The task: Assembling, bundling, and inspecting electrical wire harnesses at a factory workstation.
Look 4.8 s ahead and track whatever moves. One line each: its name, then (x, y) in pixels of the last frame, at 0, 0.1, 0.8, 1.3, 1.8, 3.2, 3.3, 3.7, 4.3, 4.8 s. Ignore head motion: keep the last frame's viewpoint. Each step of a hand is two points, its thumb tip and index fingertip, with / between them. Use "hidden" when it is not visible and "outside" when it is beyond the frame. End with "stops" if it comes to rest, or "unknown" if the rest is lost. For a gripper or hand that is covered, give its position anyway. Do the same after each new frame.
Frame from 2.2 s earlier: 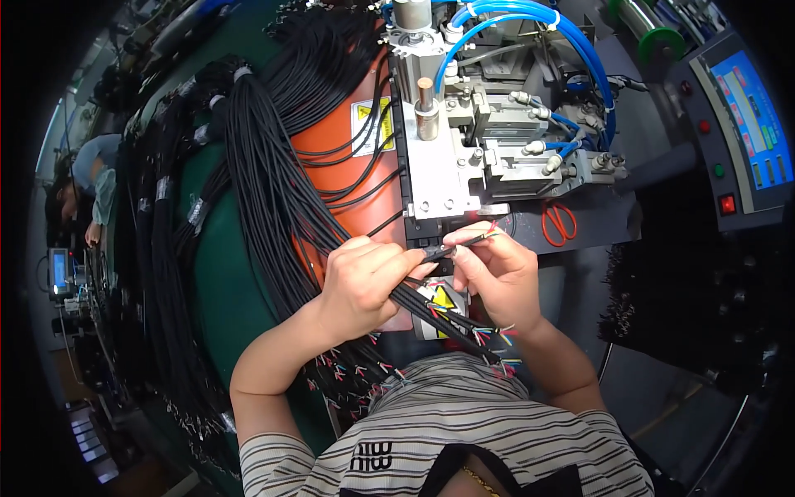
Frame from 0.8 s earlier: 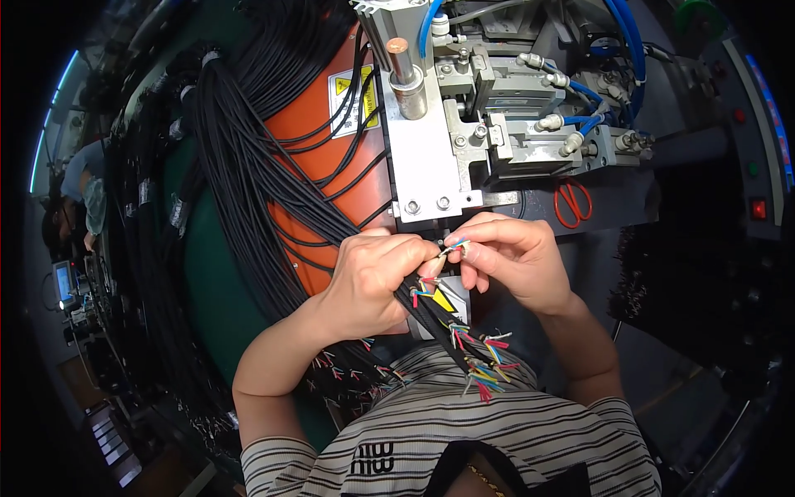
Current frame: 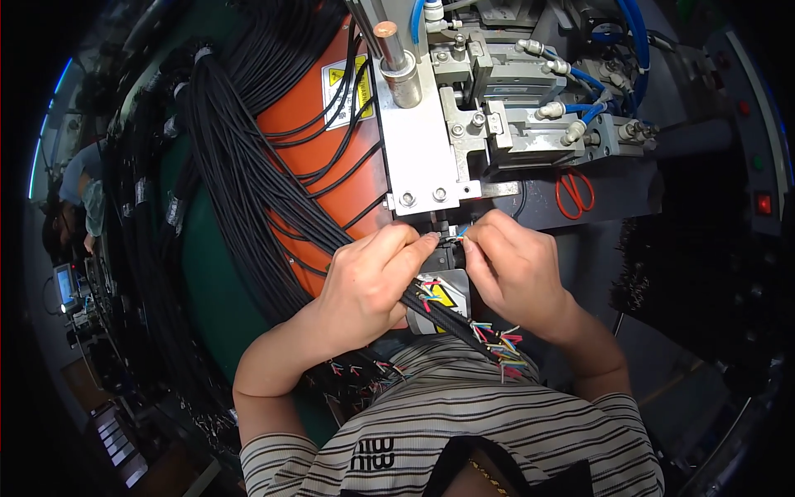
bunch of black cables: (325, 232) (326, 232) (327, 232) (298, 229) (313, 223) (321, 231) (320, 233) (323, 232) (324, 233) (296, 222)
black cable with colored wire ends: (441, 240) (442, 236) (447, 232) (387, 214) hidden hidden hidden hidden hidden hidden
black cable with colored wire ends: hidden hidden hidden hidden (436, 255) (444, 246) (446, 237) (446, 236) (450, 229) (401, 232)
left hand: (399, 290)/(431, 237) (399, 290)/(433, 234) (423, 273)/(450, 229) (368, 256)/(392, 225) (423, 275)/(419, 255) (433, 267)/(434, 248) (423, 271)/(435, 238) (409, 284)/(437, 235) (424, 280)/(450, 226) (370, 264)/(393, 235)
right hand: (467, 245)/(471, 238) (466, 243)/(469, 235) (464, 232)/(471, 233) (463, 255)/(461, 221) (462, 261)/(440, 240) (462, 240)/(474, 241) (465, 239)/(477, 240) (464, 240)/(470, 236) (466, 232)/(467, 229) (463, 232)/(466, 225)

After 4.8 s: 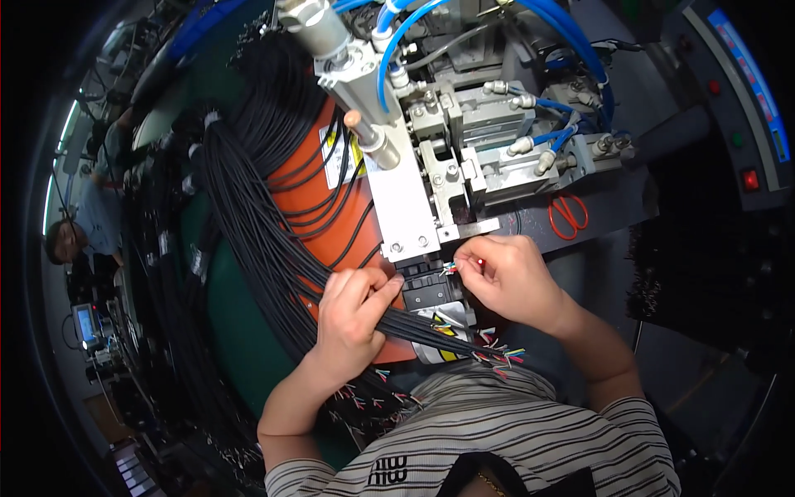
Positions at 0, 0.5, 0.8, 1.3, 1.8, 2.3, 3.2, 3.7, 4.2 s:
bunch of black cables: (311, 271) (309, 286) (319, 283) (327, 279) (329, 277) (330, 276) (334, 283) (333, 283) (301, 287)
black cable with colored wire ends: hidden (430, 292) (439, 287) (446, 286) (437, 288) (442, 292) (447, 268) (448, 265) (388, 268)
left hand: (379, 304)/(396, 277) (410, 330)/(411, 292) (425, 321)/(430, 283) (415, 325)/(434, 289) (434, 303)/(435, 289) (437, 319)/(430, 311) (434, 302)/(440, 271) (433, 300)/(441, 272) (386, 311)/(394, 278)
right hand: (460, 267)/(462, 261) (447, 295)/(436, 286) (448, 286)/(441, 270) (463, 287)/(455, 276) (457, 285)/(438, 281) (453, 289)/(449, 281) (463, 272)/(471, 271) (459, 274)/(461, 262) (452, 272)/(457, 261)

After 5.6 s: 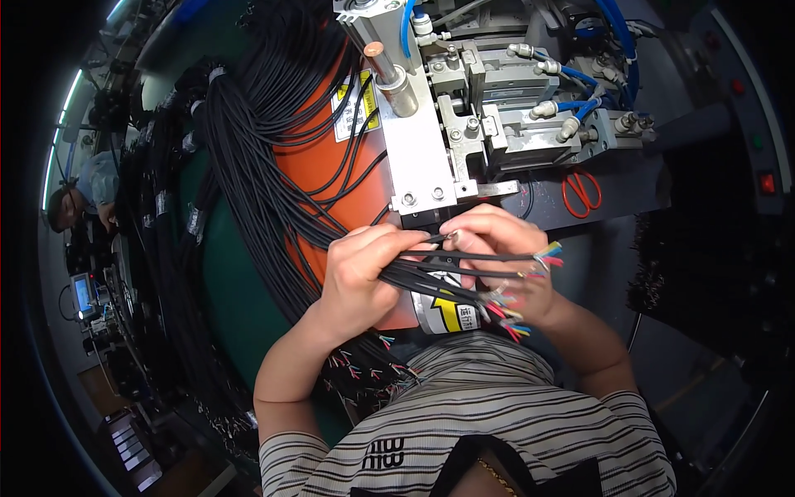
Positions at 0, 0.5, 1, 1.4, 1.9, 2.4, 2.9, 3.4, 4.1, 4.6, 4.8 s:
bunch of black cables: (316, 231) (332, 233) (331, 227) (330, 240) (334, 243) (333, 242) (301, 238) (312, 251) (325, 248) stops
black cable with colored wire ends: (436, 239) (462, 246) (453, 249) (451, 234) (449, 233) (450, 231) (371, 194) hidden hidden hidden hidden
black cable with colored wire ends: hidden hidden hidden hidden hidden hidden hidden (440, 254) (454, 246) stops
left hand: (419, 265)/(427, 237) (449, 261)/(454, 241) (446, 264)/(444, 254) (423, 279)/(444, 236) (431, 278)/(454, 238) (432, 274)/(456, 234) (389, 274)/(407, 237) (421, 289)/(426, 255) (438, 269)/(444, 248) (446, 278)/(444, 258) (430, 279)/(442, 252)
right hand: (457, 234)/(445, 227) (472, 239)/(457, 228) (470, 243)/(454, 237) (471, 239)/(481, 242) (469, 242)/(474, 235) (470, 236)/(472, 226) (468, 235)/(472, 228) (449, 258)/(441, 245) (475, 241)/(454, 235) (469, 247)/(454, 237) (469, 244)/(473, 242)

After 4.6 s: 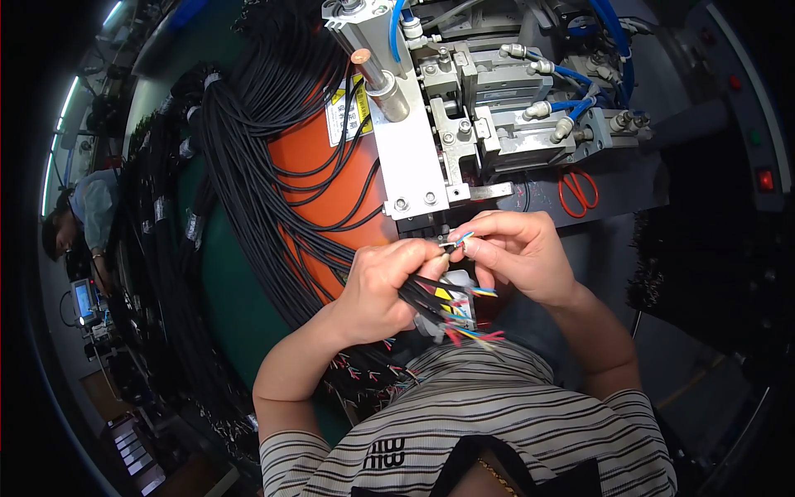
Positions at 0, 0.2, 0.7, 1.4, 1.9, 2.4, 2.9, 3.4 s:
bunch of black cables: (323, 250) (324, 256) (324, 258) (325, 258) (291, 270) (312, 265) (314, 260) (318, 260)
black cable with colored wire ends: (447, 247) (451, 251) (448, 237) (447, 234) (378, 227) hidden hidden hidden
left hand: (443, 280)/(440, 261) (426, 282)/(438, 255) (416, 289)/(441, 242) (428, 277)/(450, 235) (384, 264)/(389, 234) (430, 271)/(428, 252) (431, 272)/(437, 247) (425, 273)/(434, 245)
right hand: (464, 250)/(449, 240) (464, 246)/(469, 245) (469, 244)/(471, 238) (466, 236)/(467, 229) (465, 252)/(460, 238) (449, 255)/(440, 237) (460, 240)/(447, 237) (464, 246)/(441, 240)

